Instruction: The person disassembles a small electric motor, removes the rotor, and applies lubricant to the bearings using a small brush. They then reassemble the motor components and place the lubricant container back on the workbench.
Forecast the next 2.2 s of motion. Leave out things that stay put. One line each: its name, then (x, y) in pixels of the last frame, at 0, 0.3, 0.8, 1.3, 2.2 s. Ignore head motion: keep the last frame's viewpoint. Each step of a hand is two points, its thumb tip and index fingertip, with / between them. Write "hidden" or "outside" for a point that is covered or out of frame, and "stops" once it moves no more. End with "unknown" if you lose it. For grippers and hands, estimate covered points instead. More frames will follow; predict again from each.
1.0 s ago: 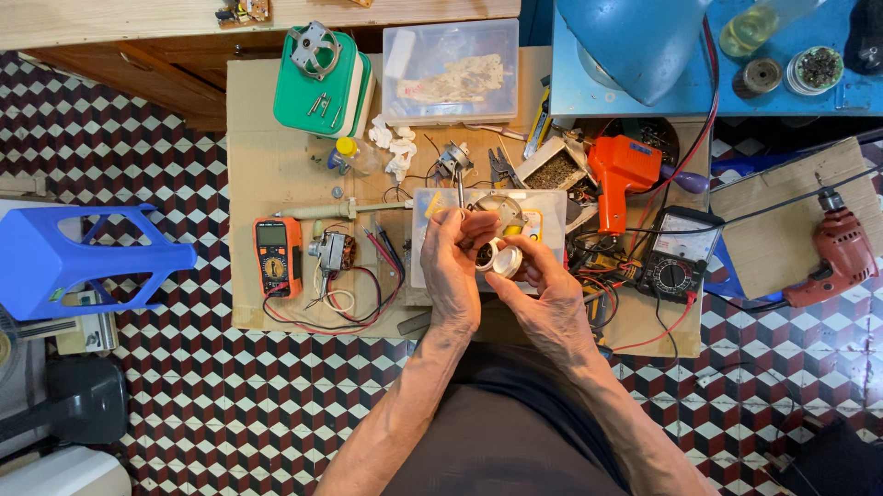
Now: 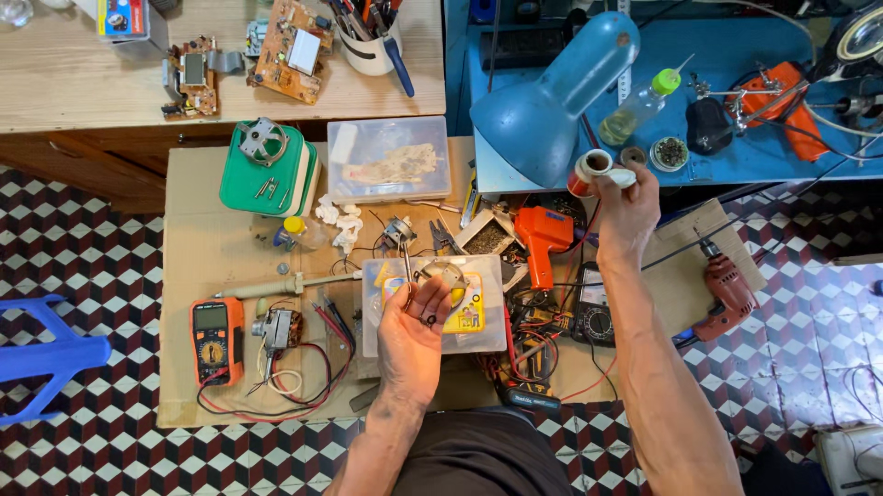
small black washers: (429, 320) (437, 314) (454, 316) (453, 317) (487, 313)
left hand: (401, 288)/(416, 289) (410, 284)/(420, 283) (432, 285)/(444, 285) (437, 286)/(450, 288) (406, 287)/(419, 285)
right hand: (606, 177)/(626, 162) (616, 199)/(658, 181) (463, 325)/(460, 303) (456, 331)/(458, 308) (495, 309)/(496, 304)

